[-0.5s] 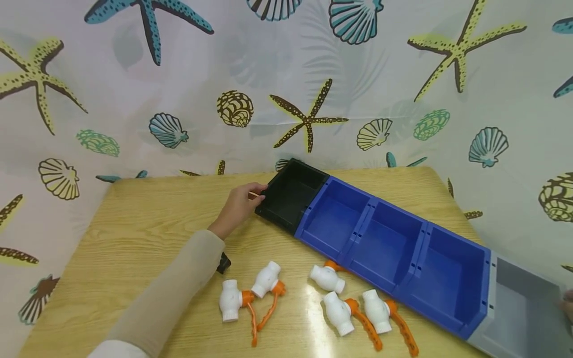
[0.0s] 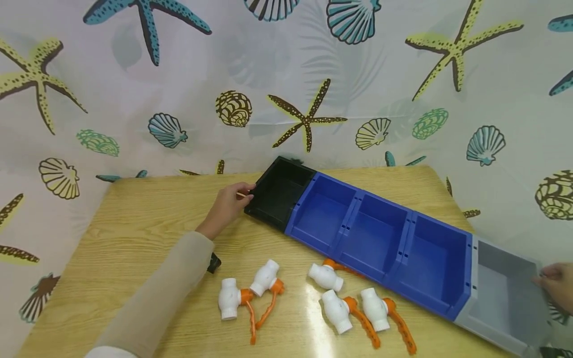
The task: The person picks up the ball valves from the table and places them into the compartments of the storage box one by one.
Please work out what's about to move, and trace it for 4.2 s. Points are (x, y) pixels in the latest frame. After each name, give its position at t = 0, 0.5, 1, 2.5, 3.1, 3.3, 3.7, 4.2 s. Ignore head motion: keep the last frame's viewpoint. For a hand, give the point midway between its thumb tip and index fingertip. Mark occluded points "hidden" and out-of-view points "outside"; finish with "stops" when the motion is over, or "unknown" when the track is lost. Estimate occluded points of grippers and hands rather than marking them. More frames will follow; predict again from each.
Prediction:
black, blue and gray compartment storage box: (373, 237) (358, 225) (342, 217) (277, 212) (275, 204) (275, 202) (276, 194) (277, 189)
left hand: (258, 191) (242, 191) (227, 194) (156, 215) (156, 211) (156, 209) (160, 205) (163, 200)

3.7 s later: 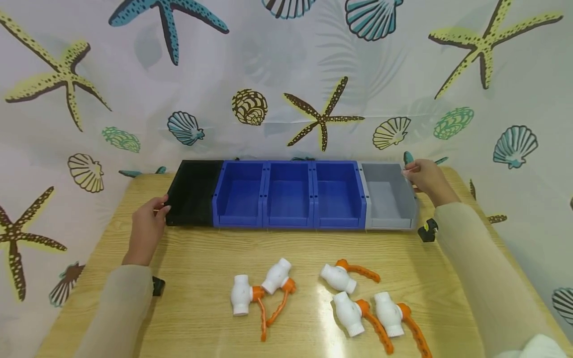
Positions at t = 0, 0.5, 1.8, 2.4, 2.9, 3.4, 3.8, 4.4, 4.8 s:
left hand: (177, 200) (179, 196) (182, 194) (182, 194) (183, 194) (183, 188) (187, 175) stops
right hand: (399, 171) (396, 165) (396, 160) (397, 160) (410, 163) (423, 235) (429, 282) (418, 321) (414, 324)

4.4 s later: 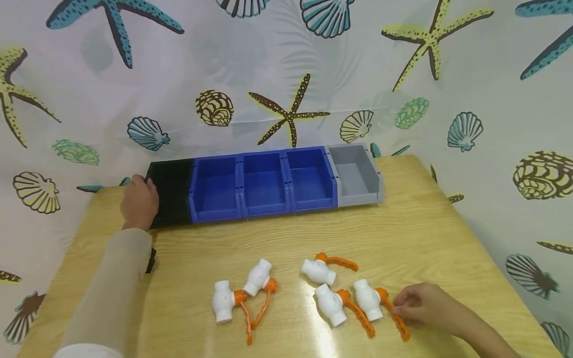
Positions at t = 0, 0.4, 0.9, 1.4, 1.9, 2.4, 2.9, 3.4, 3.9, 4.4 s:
white ball valve with orange handle: (374, 301) (374, 301) (375, 302) (375, 301) (382, 297) (383, 284) (379, 273) (379, 264) (379, 253) (377, 245)
right hand: (390, 303) (387, 306) (387, 307) (388, 306) (393, 300) (393, 287) (390, 276) (390, 268) (389, 258) (386, 250)

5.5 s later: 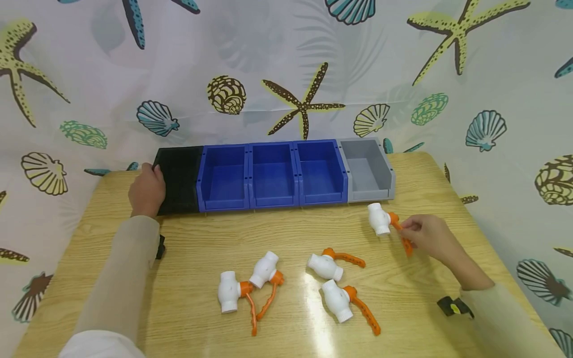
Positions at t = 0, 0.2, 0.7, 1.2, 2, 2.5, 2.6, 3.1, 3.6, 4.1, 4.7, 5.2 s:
white ball valve with orange handle: (386, 221) (385, 218) (382, 209) (378, 201) (373, 190) (371, 186) (371, 185) (368, 179) (364, 176) (362, 170) (360, 166) (358, 164)
right hand: (396, 229) (395, 226) (392, 218) (388, 210) (381, 200) (380, 194) (379, 194) (376, 189) (373, 185) (371, 179) (369, 174) (366, 175)

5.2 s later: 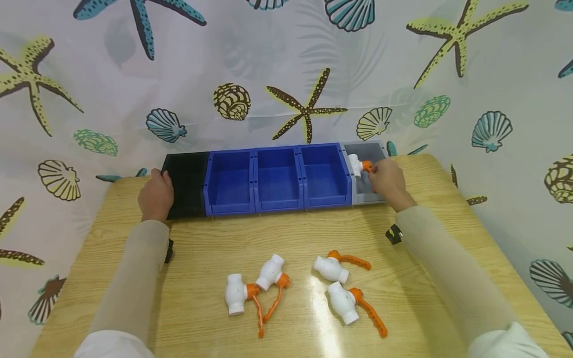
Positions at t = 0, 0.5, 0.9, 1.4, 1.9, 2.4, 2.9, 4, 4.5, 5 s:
right hand: (370, 177) (372, 182) (371, 182) (369, 183) (367, 183) (367, 181) (375, 209) (360, 260) stops

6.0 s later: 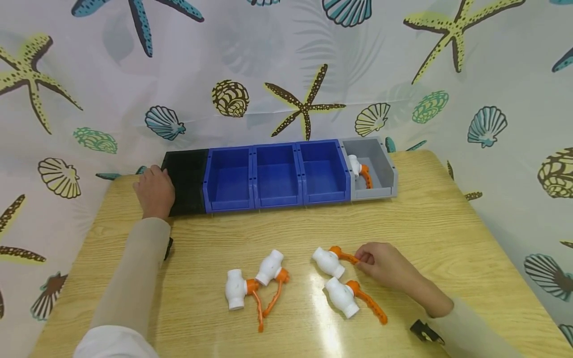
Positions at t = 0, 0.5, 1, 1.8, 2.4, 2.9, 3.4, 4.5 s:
white ball valve with orange handle: (333, 261) (334, 257) (337, 248) (336, 218) (334, 199) (330, 190) (326, 181) (322, 171)
right hand: (355, 259) (356, 259) (359, 254) (355, 230) (350, 214) (345, 205) (340, 196) (334, 184)

